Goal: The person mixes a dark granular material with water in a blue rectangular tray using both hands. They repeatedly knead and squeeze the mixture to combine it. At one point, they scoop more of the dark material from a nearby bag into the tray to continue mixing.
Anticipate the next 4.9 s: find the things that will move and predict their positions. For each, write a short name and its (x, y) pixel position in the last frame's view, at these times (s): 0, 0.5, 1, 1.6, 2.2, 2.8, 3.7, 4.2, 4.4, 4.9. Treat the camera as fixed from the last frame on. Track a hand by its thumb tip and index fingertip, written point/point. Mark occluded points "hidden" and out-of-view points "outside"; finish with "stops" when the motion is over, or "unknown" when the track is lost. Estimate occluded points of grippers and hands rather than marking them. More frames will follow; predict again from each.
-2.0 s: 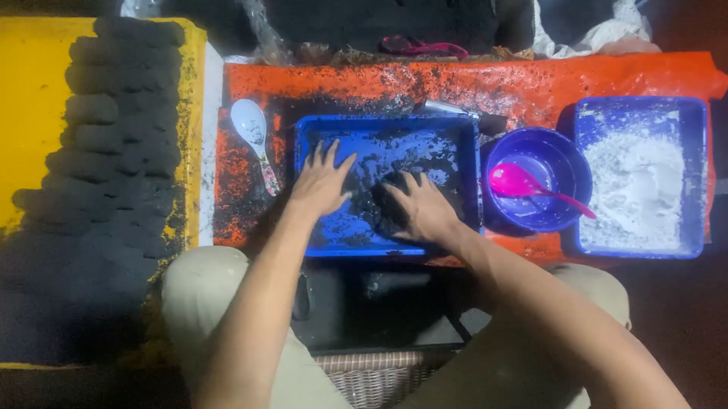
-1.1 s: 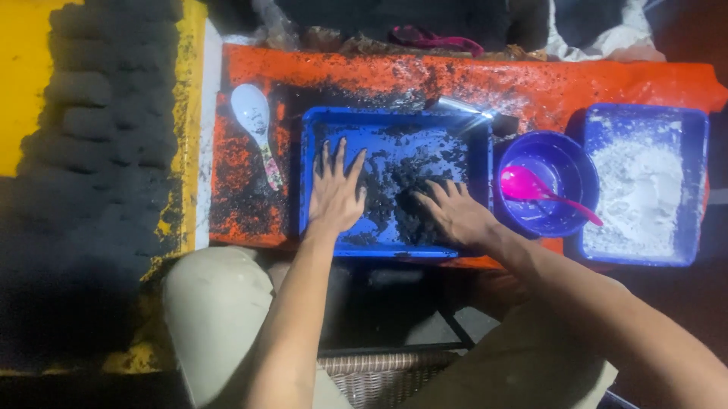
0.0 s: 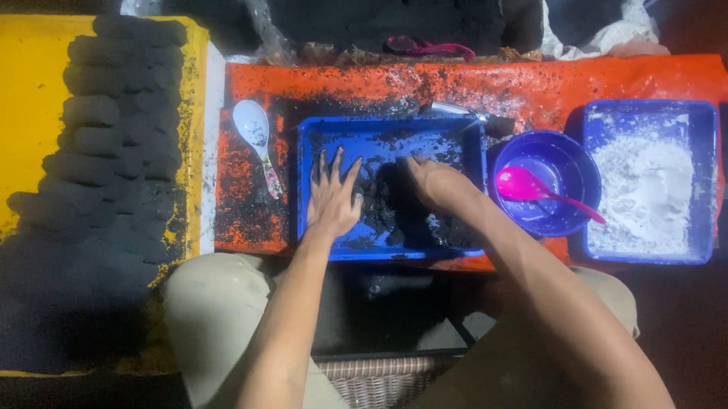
dark granular mixture: (405, 199) (401, 197) (398, 199) (399, 200) (388, 199) (418, 206) (391, 194) (399, 190) (389, 186) (403, 173)
left hand: (360, 196)/(361, 161) (360, 197)/(361, 161) (360, 196)/(361, 161) (360, 197)/(360, 159) (360, 196)/(361, 160) (360, 197)/(358, 161) (358, 197)/(358, 160) (362, 198)/(360, 161) (368, 198)/(363, 159) (392, 181)/(406, 151)
right hand: (424, 187)/(411, 162) (402, 188)/(404, 167) (413, 180)/(420, 186) (424, 181)/(428, 191) (387, 205)/(373, 185) (440, 237)/(428, 191) (392, 188)/(390, 171) (418, 190)/(416, 160) (408, 198)/(400, 164) (389, 186)/(401, 154)

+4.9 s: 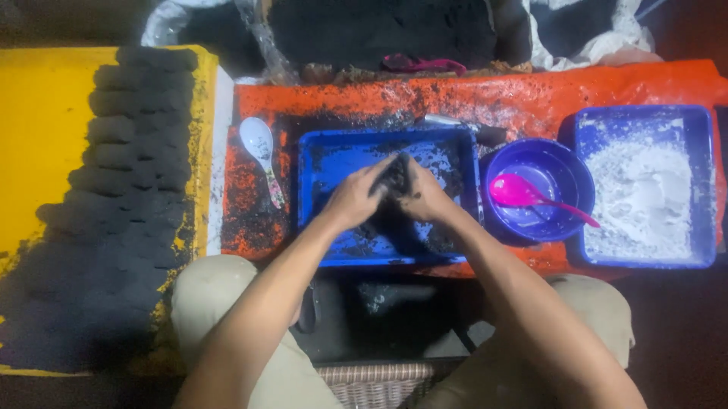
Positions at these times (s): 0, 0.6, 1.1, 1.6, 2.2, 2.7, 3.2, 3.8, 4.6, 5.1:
dark granular mixture: (394, 182) (388, 204) (396, 203) (405, 197) (396, 206) (393, 204) (389, 217) (383, 211) (390, 189) (395, 185)
left hand: (384, 190)/(396, 161) (400, 239)/(377, 171) (392, 235)/(380, 207) (397, 210)/(391, 201) (381, 233)/(382, 182) (379, 226)/(378, 178) (381, 256)/(388, 188) (379, 227)/(377, 198) (368, 191)/(370, 180) (378, 191)/(373, 180)
right hand: (380, 194)/(392, 163) (400, 191)/(395, 186) (409, 207)/(407, 199) (435, 194)/(420, 146) (448, 242)/(450, 225) (400, 243)/(414, 220) (390, 265)/(403, 184) (392, 216)/(385, 198) (421, 212)/(414, 190) (429, 204)/(424, 196)

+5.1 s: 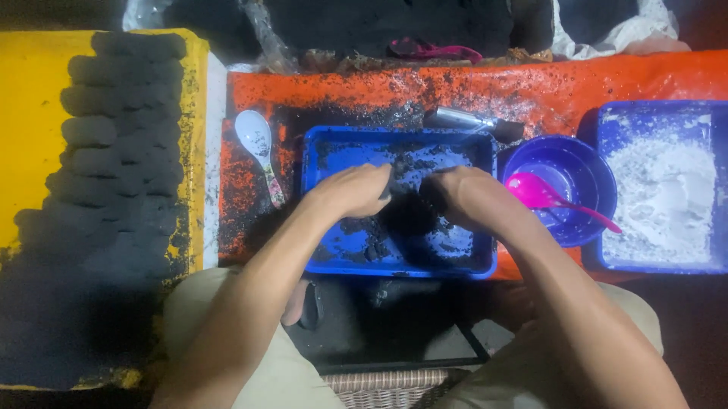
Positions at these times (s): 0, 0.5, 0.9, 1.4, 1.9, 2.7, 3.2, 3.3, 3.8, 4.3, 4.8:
left hand: (389, 198)/(382, 184) (383, 193)/(382, 186) (380, 186)/(389, 166) (396, 172)/(390, 166) (377, 190)/(384, 168) (374, 174)/(379, 168) (373, 187)/(384, 156) (380, 186)/(388, 164) (385, 187)/(381, 175) (386, 182)/(384, 170) (369, 188)/(383, 165)
right hand: (445, 213)/(439, 203) (427, 198)/(427, 176) (436, 200)/(424, 172) (429, 193)/(431, 178) (436, 181)/(429, 167) (441, 182)/(436, 159) (442, 191)/(423, 166) (435, 186)/(422, 164) (436, 186)/(423, 166) (447, 194)/(431, 173) (437, 182)/(437, 178)

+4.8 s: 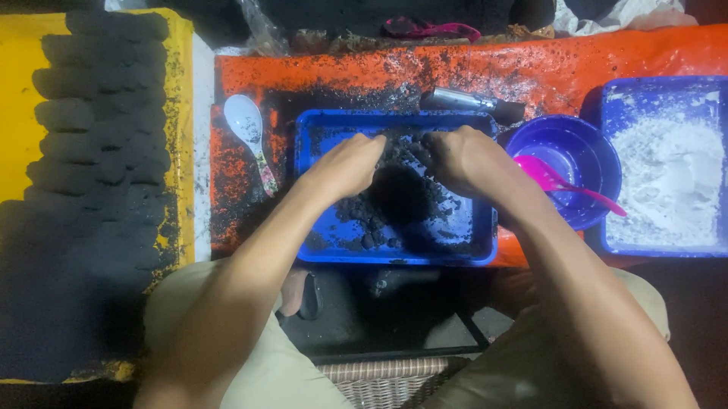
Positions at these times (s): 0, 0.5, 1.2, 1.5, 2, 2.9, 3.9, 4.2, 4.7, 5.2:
left hand: (363, 171)/(378, 148) (387, 167)/(374, 146) (371, 156)/(370, 149) (358, 164)/(368, 161) (377, 166)/(375, 151) (364, 165)/(362, 168) (387, 230)/(374, 168) (376, 193)/(378, 182) (366, 186)/(366, 163) (369, 179)/(354, 150)
right hand: (435, 164)/(434, 160) (431, 160)/(425, 151) (427, 160)/(426, 146) (431, 146)/(430, 153) (428, 158)/(426, 157) (439, 173)/(431, 156) (427, 187)/(425, 167) (412, 219)/(409, 166) (404, 194)/(407, 189) (446, 199)/(427, 156)

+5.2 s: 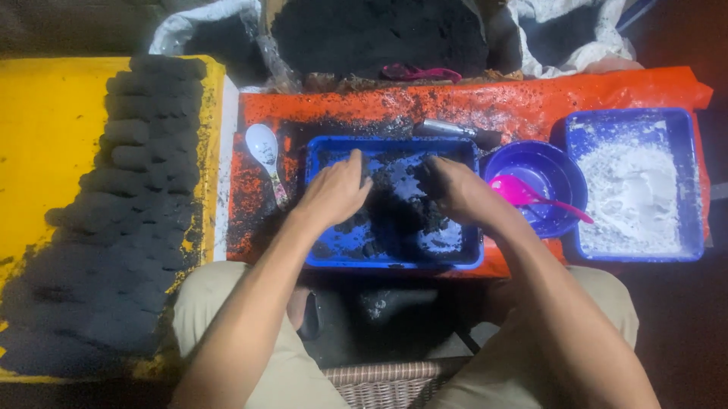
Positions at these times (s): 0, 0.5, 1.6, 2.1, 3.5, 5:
left hand: (372, 185)/(359, 163) (376, 179)/(377, 160) (388, 177)/(380, 167) (374, 182)/(376, 167) (366, 183)/(385, 162) (386, 174)/(380, 188)
right hand: (435, 201)/(419, 166) (427, 174)/(431, 173) (427, 176)/(426, 157) (424, 177)/(424, 172) (435, 185)/(426, 177) (431, 181)/(427, 175)

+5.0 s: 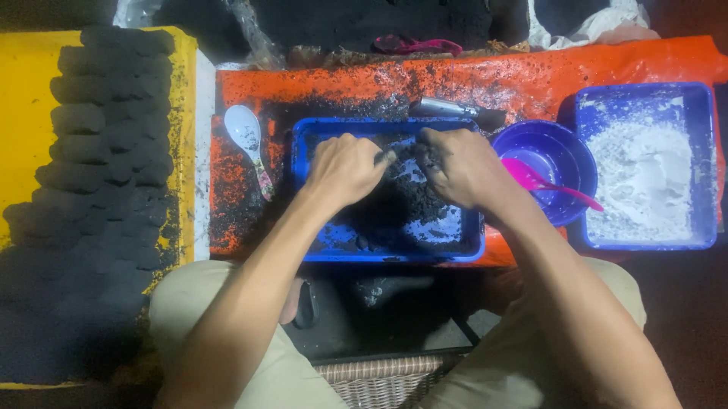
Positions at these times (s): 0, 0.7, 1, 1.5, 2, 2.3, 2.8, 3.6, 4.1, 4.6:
dark granular mixture: (398, 193) (391, 192) (389, 190) (395, 191) (390, 192) (377, 196) (377, 196) (377, 196) (381, 191) (383, 190)
left hand: (377, 159)/(371, 175) (357, 178)/(357, 158) (367, 179)/(366, 169) (376, 179)/(374, 158) (369, 213)/(373, 194) (346, 269)/(350, 233) (345, 263)/(345, 260) (326, 247)/(327, 251) (319, 250)/(325, 250) (318, 251)/(327, 248)
right hand: (429, 166)/(424, 159) (419, 169)/(413, 158) (421, 167)/(414, 157) (429, 171)/(419, 157) (441, 216)/(443, 214) (445, 249)/(450, 245) (402, 251)/(410, 241) (399, 252)/(387, 211) (349, 232)/(338, 210) (375, 229)/(343, 202)

